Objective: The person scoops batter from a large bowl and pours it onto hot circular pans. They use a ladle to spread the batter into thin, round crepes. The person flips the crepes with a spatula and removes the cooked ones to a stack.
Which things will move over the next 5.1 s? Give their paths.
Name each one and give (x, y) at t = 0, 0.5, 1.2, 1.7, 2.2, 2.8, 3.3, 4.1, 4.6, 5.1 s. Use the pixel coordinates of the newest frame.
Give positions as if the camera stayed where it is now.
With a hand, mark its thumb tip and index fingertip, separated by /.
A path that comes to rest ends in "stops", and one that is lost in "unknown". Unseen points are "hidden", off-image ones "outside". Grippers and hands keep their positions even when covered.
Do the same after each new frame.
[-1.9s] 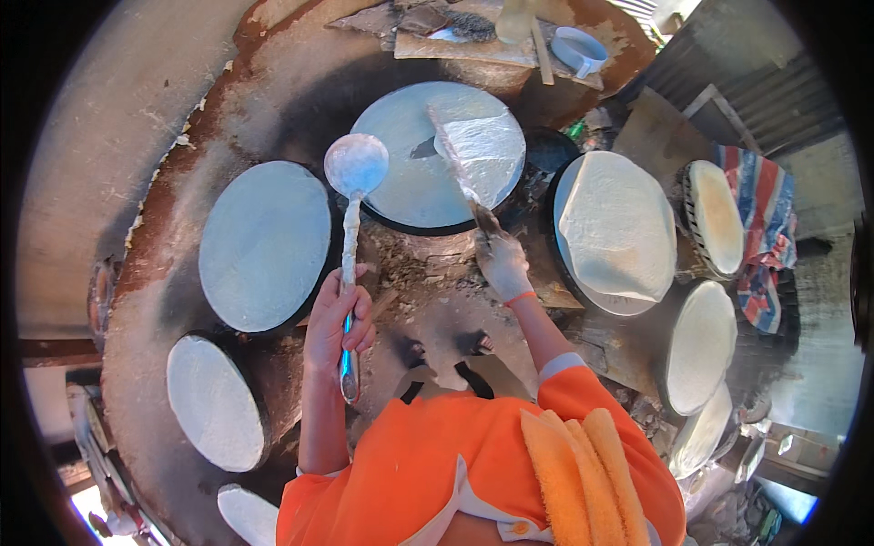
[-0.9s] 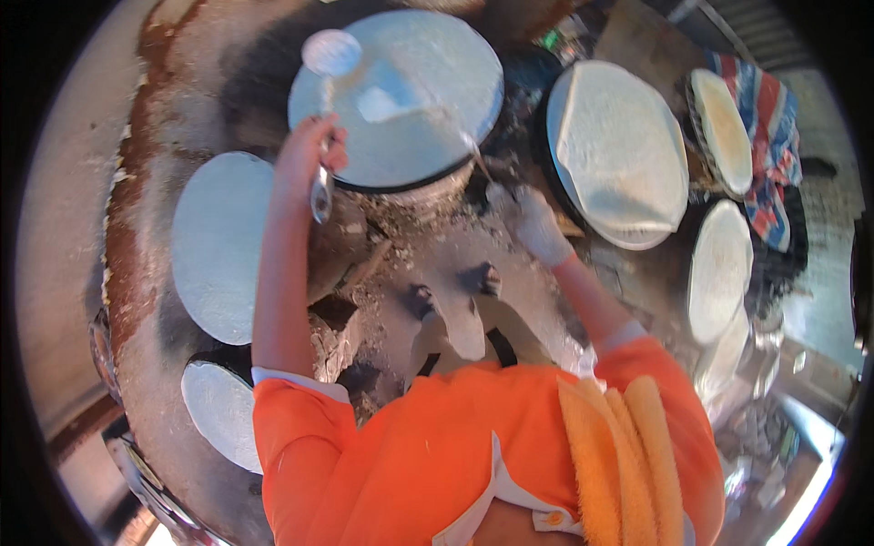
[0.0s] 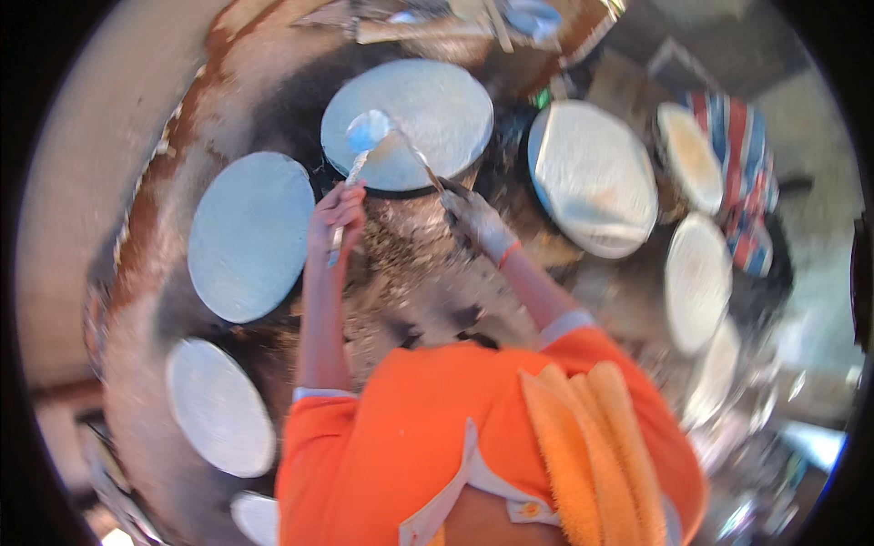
metal ladle with blue handle: (358, 164) (344, 181) (498, 145) (502, 201) (590, 242) (664, 250) (625, 283) (673, 297) (718, 279) (672, 304)
long spatula with wooden handle: (423, 164) (453, 190) (478, 242) (478, 252) (566, 301) (634, 300) (601, 325) (651, 328) (687, 322) (657, 332)
large thin round crepe: (595, 175) (595, 175) (591, 174) (675, 151) (684, 286) (673, 280) (673, 280) (677, 284) (724, 268) hidden
large thin round crepe: (698, 281) (698, 281) (698, 281) (698, 281) hidden hidden hidden hidden (740, 295) (698, 371)
left hand: (342, 182)/(354, 182) (338, 225)/(360, 211) (488, 254)/(492, 218) (481, 256)/(496, 241) (573, 303)/(573, 280) (641, 300)/(637, 283) (603, 327)/(606, 313) (652, 350)/(648, 331) (685, 339)/(687, 317) (658, 334)/(658, 325)
right hand: (445, 204)/(440, 189) (458, 241)/(463, 234) (604, 235)/(599, 224) (741, 172)/(746, 162) (689, 338)/(688, 336) (698, 360)/(705, 352) (668, 356)/(674, 352) (661, 319)/(667, 312) (749, 316)/(754, 313) (688, 413)/(687, 417)

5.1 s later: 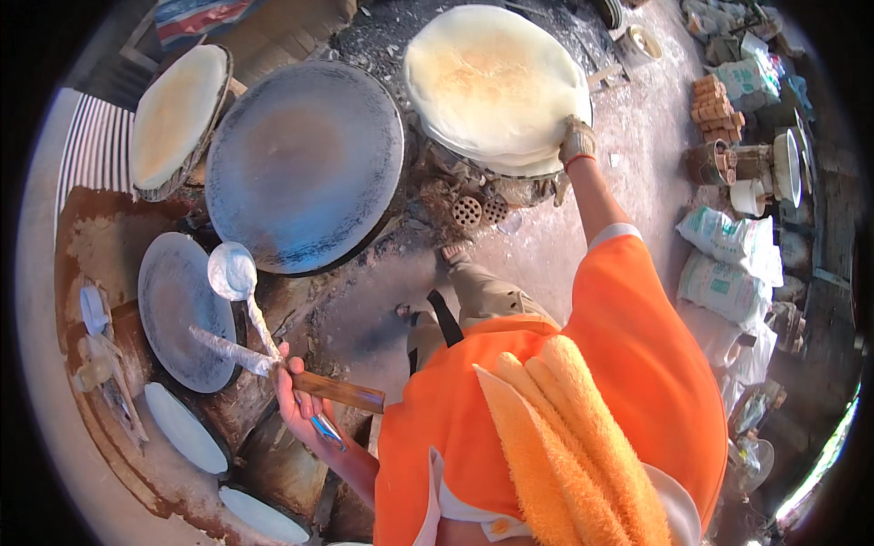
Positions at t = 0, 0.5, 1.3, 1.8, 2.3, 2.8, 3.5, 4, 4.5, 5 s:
metal ladle with blue handle: (254, 311) (253, 286) (226, 250) (271, 398) outside (571, 536) (559, 481) (605, 545) outside (584, 530)
long spatula with wooden handle: (277, 370) (269, 349) (259, 317) (290, 417) outside (525, 541) (541, 496) outside outside (541, 529)
large thin round crepe: (494, 85) (505, 81) (511, 28) (489, 112) stops
left hand: (276, 374)/(277, 348) (270, 354)/(272, 324) (255, 322)/(260, 286) (329, 421)/(320, 393) (417, 542)/(408, 538) (565, 531)/(564, 529) (553, 476)/(554, 474) (610, 538)/(605, 536) (614, 544)/(609, 543) (587, 526)/(582, 522)
right hand: (563, 114)/(572, 114) (563, 117)/(565, 123) (605, 28)/(591, 25) (466, 174)/(461, 154) (416, 506)/(399, 514) (512, 534)/(512, 529) (521, 497)/(527, 497) outside outside (520, 528)/(518, 526)

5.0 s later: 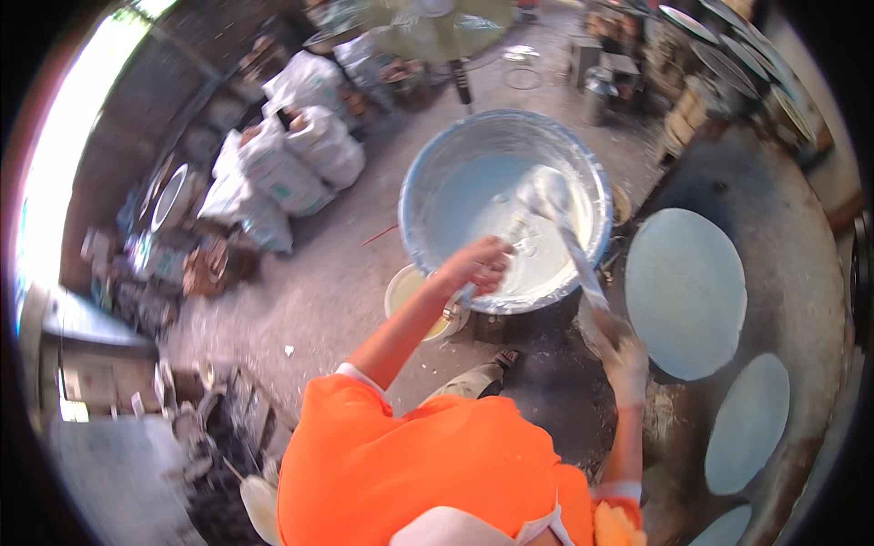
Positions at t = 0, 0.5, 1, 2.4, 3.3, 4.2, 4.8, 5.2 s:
metal ladle with blue handle: (516, 229) (712, 470) outside outside outside outside outside outside
long spatula with wooden handle: (584, 270) (649, 506) outside outside outside outside outside outside
left hand: (498, 248)/(506, 254) (684, 460)/(683, 466) outside outside outside outside outside outside
right hand: (591, 330)/(597, 319) (604, 527)/(607, 521) outside outside outside outside outside outside

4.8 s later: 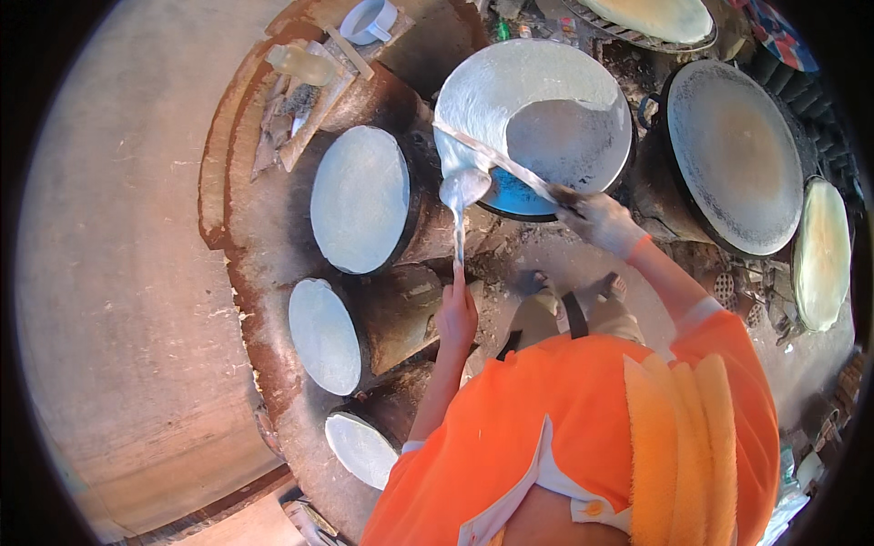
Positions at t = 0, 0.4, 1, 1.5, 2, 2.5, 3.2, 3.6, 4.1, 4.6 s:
metal ladle with blue handle: (459, 218) (337, 178) (334, 270) (369, 261) (389, 248) (434, 214) (507, 186) (491, 169) (454, 177) (474, 107)
long spatula with wooden handle: (516, 169) (475, 183) (498, 198) (488, 208) (526, 211) (578, 187) (597, 106) (609, 185) (581, 165) (563, 189)
left hand: (467, 294)/(457, 268) (380, 260)/(370, 229) (368, 327)/(353, 295) (400, 325)/(384, 286) (421, 307)/(402, 272) (467, 284)/(449, 241) (512, 259)/(506, 219) (483, 235)/(491, 205) (457, 231)/(465, 205) (478, 142)/(482, 139)
right hand: (566, 217)/(557, 192) (515, 239)/(516, 247) (495, 236)/(491, 252) (503, 254)/(502, 264) (554, 255)/(552, 271) (603, 251)/(608, 267) (621, 161)/(631, 151) (597, 235)/(613, 220) (584, 213)/(588, 193) (591, 245)/(588, 222)

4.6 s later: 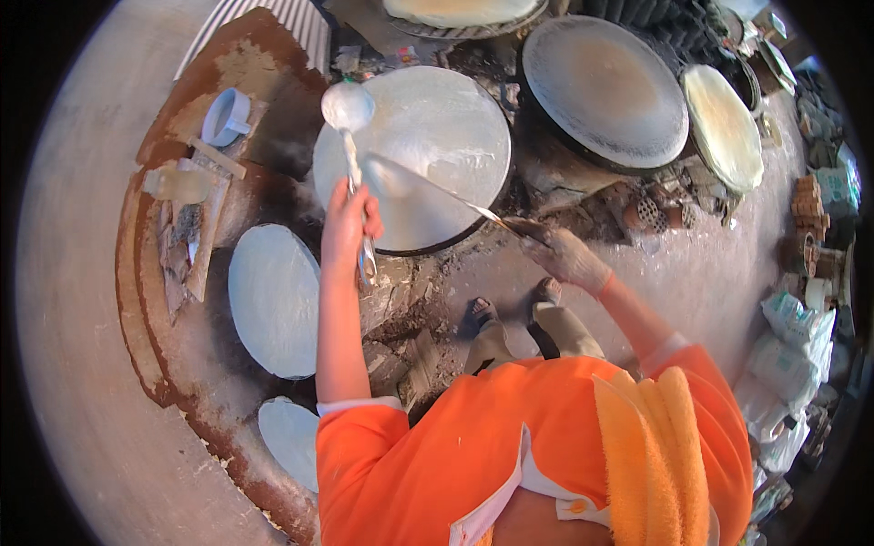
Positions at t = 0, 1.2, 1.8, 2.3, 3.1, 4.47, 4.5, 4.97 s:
metal ladle with blue handle: (351, 157) (449, 130) (653, 88) (622, 52) (550, 64) (547, 94) (542, 103) (561, 196)
long spatula with wooden handle: (464, 202) (454, 222) (663, 125) (656, 116) (608, 80) (616, 99) (611, 102) (637, 158)
left hand: (366, 190)/(368, 185) (425, 192)/(466, 172) (645, 123)/(644, 119) (606, 85)/(602, 75) (548, 118)/(556, 107) (552, 153)/(540, 133) (548, 165)/(535, 143) (563, 273)/(554, 254)
right hand: (513, 241)/(501, 222) (511, 247)/(505, 229) (661, 178)/(650, 190) (658, 170)/(655, 168) (632, 135)/(630, 130) (650, 153)/(640, 134) (649, 151)/(638, 132) (692, 203)/(673, 192)

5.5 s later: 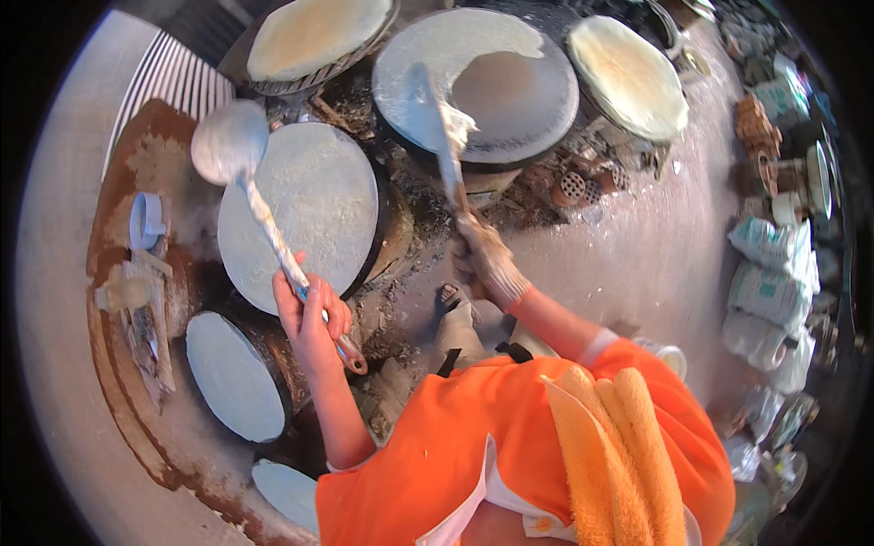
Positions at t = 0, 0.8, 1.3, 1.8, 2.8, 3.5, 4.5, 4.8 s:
metal ladle with blue handle: (262, 212) hidden hidden outside (492, 178) (433, 129) (427, 207) (439, 159)
long spatula with wooden handle: (449, 161) (485, 204) (511, 176) (500, 180) (537, 61) (554, 110) (483, 120) (516, 106)
right hand: (459, 224)/(458, 246) (509, 222)/(504, 234) (545, 230)/(538, 230) (552, 213)/(547, 226) (584, 103)/(578, 97) (578, 173)/(578, 142) (536, 162)/(515, 131) (556, 143)/(543, 113)

